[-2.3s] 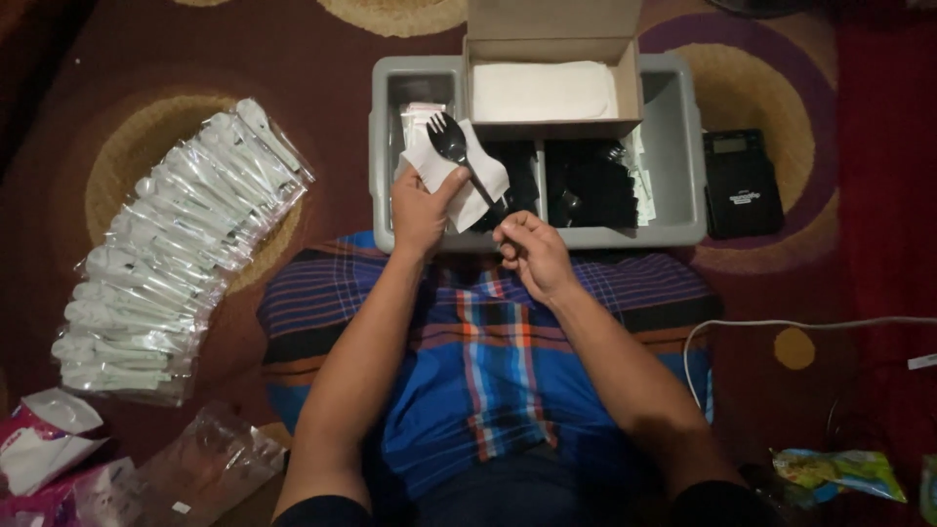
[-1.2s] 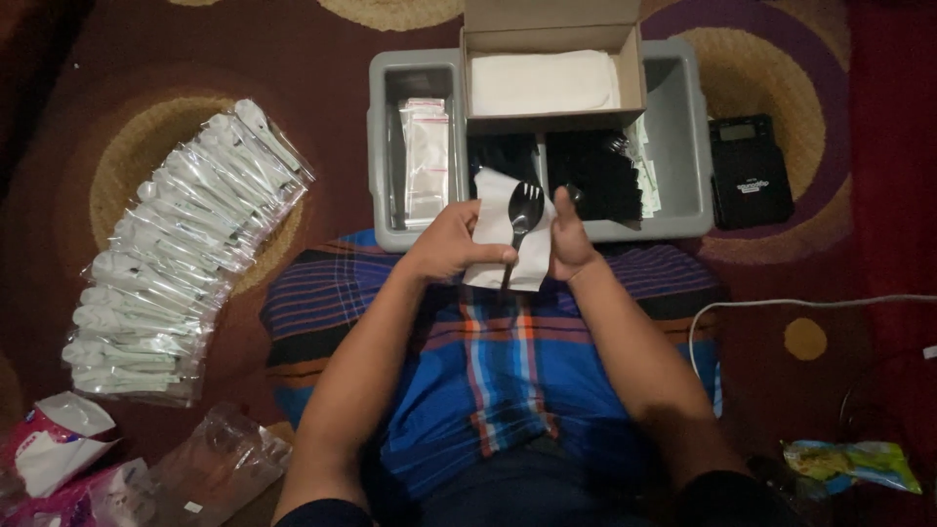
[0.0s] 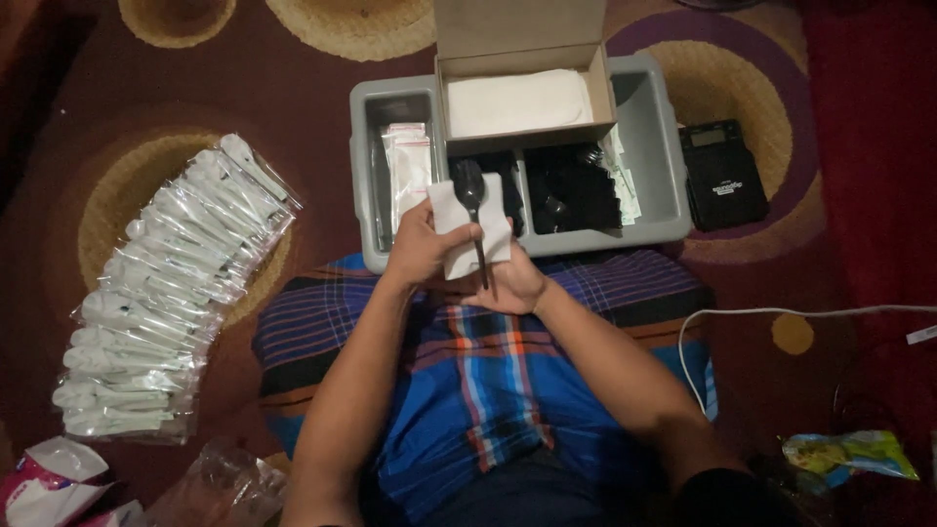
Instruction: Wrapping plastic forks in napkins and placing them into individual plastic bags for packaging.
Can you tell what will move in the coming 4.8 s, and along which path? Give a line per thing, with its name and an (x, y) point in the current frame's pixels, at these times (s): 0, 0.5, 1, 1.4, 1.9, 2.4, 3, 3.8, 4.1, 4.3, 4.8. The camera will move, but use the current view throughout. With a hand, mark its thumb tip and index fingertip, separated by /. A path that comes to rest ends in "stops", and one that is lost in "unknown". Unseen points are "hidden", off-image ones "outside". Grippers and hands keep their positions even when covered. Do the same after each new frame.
black plastic fork: (474, 220) (491, 238) (499, 252) (497, 253) (486, 253) (484, 243) (483, 243) (479, 250) hidden hidden hidden
white paper napkin: (471, 222) (484, 244) (498, 229) (508, 228) (487, 228) (488, 212) (491, 208) (497, 210) (495, 207) (493, 210) (487, 221)
left hand: (482, 233)/(464, 210) (497, 255)/(480, 225) (493, 276)/(494, 243) (492, 275)/(491, 239) (492, 255)/(478, 206) (492, 239)/(457, 173) (491, 238)/(457, 186) (470, 224)/(476, 204) (475, 229)/(485, 209) (467, 232)/(484, 200) (475, 227)/(470, 198)
right hand: (513, 211)/(448, 246) (550, 200)/(473, 208) (547, 190)/(494, 182) (540, 207)/(525, 193) (503, 237)/(485, 221) (515, 224)/(483, 213) (511, 225)/(489, 219) (495, 243)/(484, 231) (491, 249)/(485, 232) (486, 253)/(482, 236) (485, 258)/(478, 246)

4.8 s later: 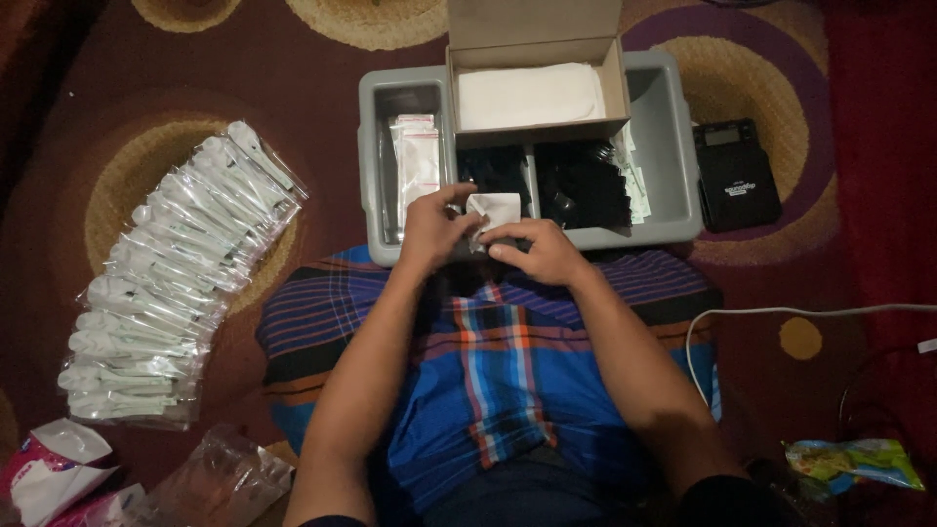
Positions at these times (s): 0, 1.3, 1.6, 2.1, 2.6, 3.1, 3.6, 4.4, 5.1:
black plastic fork: hidden (502, 251) (510, 250) (509, 257) (498, 255) (503, 250) (474, 204) (460, 192) (455, 187)
white paper napkin: (493, 215) (503, 237) (509, 233) (506, 236) (496, 235) (501, 228) (468, 188) (458, 183) (455, 182)
left hand: (482, 221)/(477, 191) (501, 226)/(490, 200) (508, 227)/(498, 188) (511, 226)/(497, 196) (493, 204)/(494, 201) (498, 216)/(494, 214) (445, 167)/(447, 182) (426, 154)/(425, 180) (416, 154)/(420, 171)
right hand: (490, 252)/(484, 240) (501, 216)/(506, 223) (508, 210)/(513, 222) (516, 226)/(513, 228) (495, 233)/(506, 233) (500, 231)/(506, 229) (499, 226)/(494, 202) (497, 214)/(499, 213) (491, 230)/(481, 206)

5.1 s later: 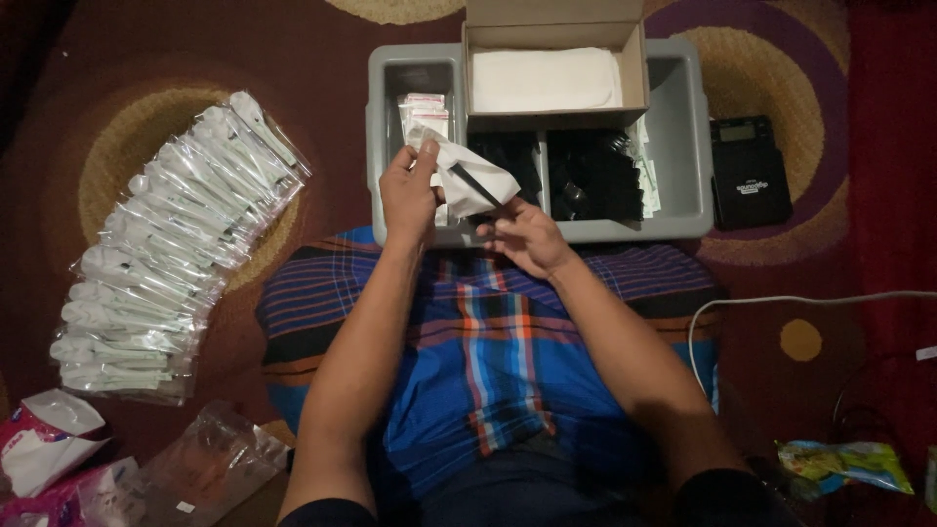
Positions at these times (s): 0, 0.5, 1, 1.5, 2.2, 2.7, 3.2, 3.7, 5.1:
black plastic fork: (467, 179) (466, 173) (462, 177) (463, 177) (461, 179) (462, 182) (461, 184) (464, 185) (508, 192)
white paper napkin: (467, 173) (468, 169) (467, 172) (467, 177) (460, 176) (459, 181) (461, 183) (461, 182) (510, 182)
left hand: (430, 142)/(433, 160) (424, 142)/(433, 154) (422, 144)/(432, 151) (423, 143)/(432, 155) (417, 144)/(430, 151) (430, 144)/(439, 152) (432, 143)/(439, 153) (439, 145)/(445, 154) (493, 187)/(491, 176)
right hand: (500, 224)/(491, 199) (502, 205)/(509, 202) (491, 222)/(494, 214) (515, 209)/(501, 186) (499, 214)/(502, 204) (492, 231)/(502, 202) (501, 210)/(495, 216) (485, 226)/(498, 232) (495, 248)/(526, 160)

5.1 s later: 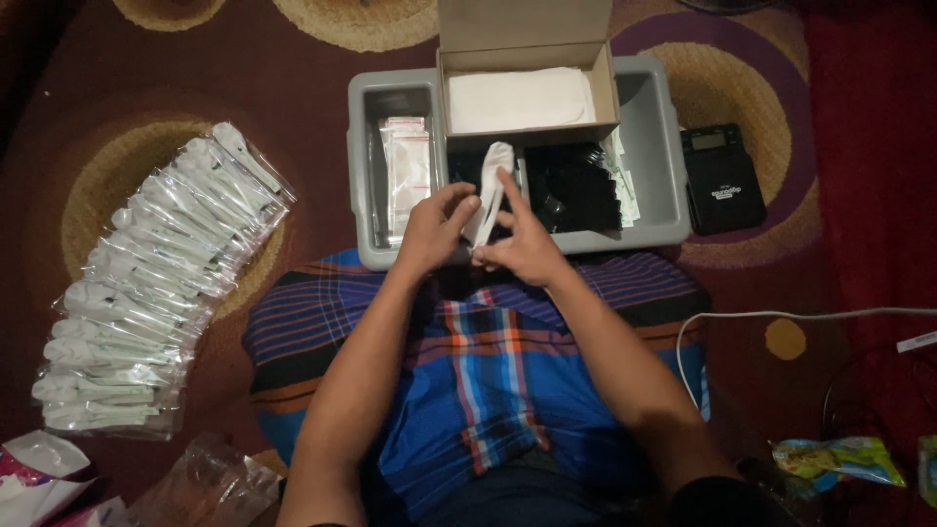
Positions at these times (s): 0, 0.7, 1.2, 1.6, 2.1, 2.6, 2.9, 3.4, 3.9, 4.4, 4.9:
black plastic fork: (489, 202) (510, 187) hidden hidden hidden hidden hidden hidden hidden hidden hidden
white paper napkin: (490, 192) (513, 176) (514, 177) (512, 178) (514, 177) (509, 181) (506, 181) (521, 174) (533, 169) (539, 167) (616, 142)
left hand: (474, 198)/(472, 187) (485, 215)/(484, 207) (492, 228)/(492, 221) (492, 231)/(493, 225) (494, 228)/(491, 231) (488, 227)/(480, 239) (491, 231)/(478, 231) (497, 222)/(490, 221) (502, 223)/(500, 213) (504, 221)/(502, 216) (472, 199)/(469, 201)
right hand: (480, 257)/(505, 170) (490, 233)/(536, 156) (495, 238)/(532, 159) (501, 241)/(531, 162) (493, 237)/(533, 160) (484, 237)/(530, 165) (489, 240)/(528, 165) (508, 216)/(544, 161) (510, 209)/(555, 159) (513, 204)/(563, 159) (585, 171)/(654, 136)

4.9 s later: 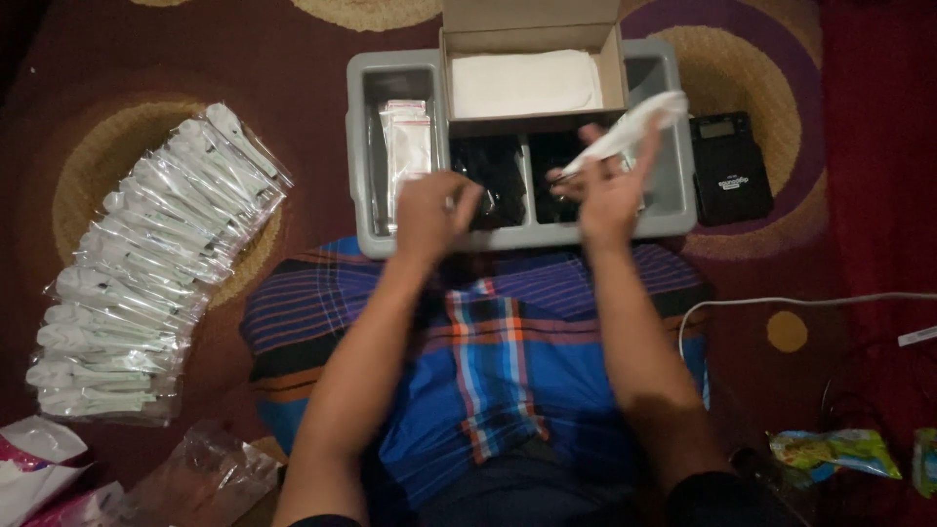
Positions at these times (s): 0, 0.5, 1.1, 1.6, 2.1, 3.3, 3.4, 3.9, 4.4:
white paper napkin: (627, 130) (830, 170) (820, 173) (821, 163) (802, 147) (498, 171) (497, 172) (489, 180) (487, 180)
paper-wrapped toothpick: hidden hidden hidden hidden (675, 153) (458, 197) (461, 199) (473, 204) (479, 202)
left hand: (477, 187)/(474, 190) (554, 209)/(556, 202) (621, 176)/(622, 174) (625, 167)/(620, 171) (650, 152)/(654, 148) (461, 206)/(445, 176) (466, 206)/(454, 187) (475, 212)/(469, 196) (471, 218)/(473, 202)
right hand: (593, 160)/(666, 125) (785, 174)/(858, 182) (794, 170)/(849, 187) (798, 167)/(848, 178) (766, 152)/(835, 160) (479, 224)/(519, 159) (479, 225)/(518, 160) (476, 235)/(510, 163) (474, 246)/(508, 163)

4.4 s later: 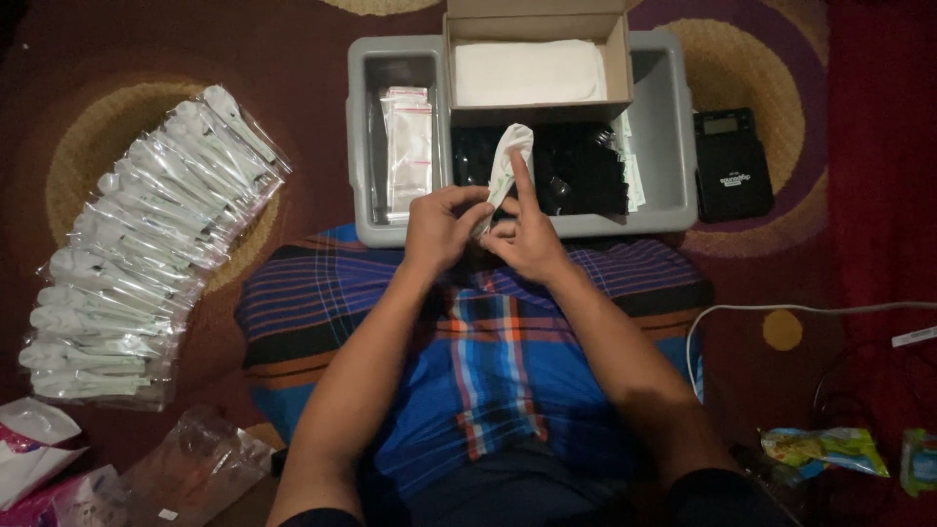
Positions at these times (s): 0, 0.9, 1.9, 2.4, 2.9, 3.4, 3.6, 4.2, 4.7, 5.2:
white paper napkin: (505, 171) (528, 165) (555, 157) (551, 157) (574, 148) (583, 146) (604, 140) (574, 160) (565, 148) (564, 149)
paper-wrapped toothpick: (496, 193) (520, 184) (543, 175) (540, 175) hidden hidden hidden hidden hidden hidden
small clear plastic bag: hidden (404, 173) (412, 166) (408, 169) (470, 187) (508, 192) (487, 218) (501, 206) (476, 178) (502, 191)
left hand: (488, 209)/(490, 193) (400, 159)/(394, 147) (410, 150)/(407, 141) (399, 114)/(397, 115) (432, 167)/(450, 163) (484, 185)/(502, 183) (490, 189)/(504, 188) (506, 213)/(518, 188) (469, 158)/(475, 153) (497, 186)/(507, 182)
right hand: (488, 238)/(526, 155) (506, 217)/(559, 145) (526, 206)/(586, 142) (524, 207)/(581, 140) (555, 198)/(596, 134) (578, 183)/(600, 133) (588, 177)/(629, 131) (529, 217)/(615, 148) (555, 200)/(584, 130) (549, 199)/(589, 127)

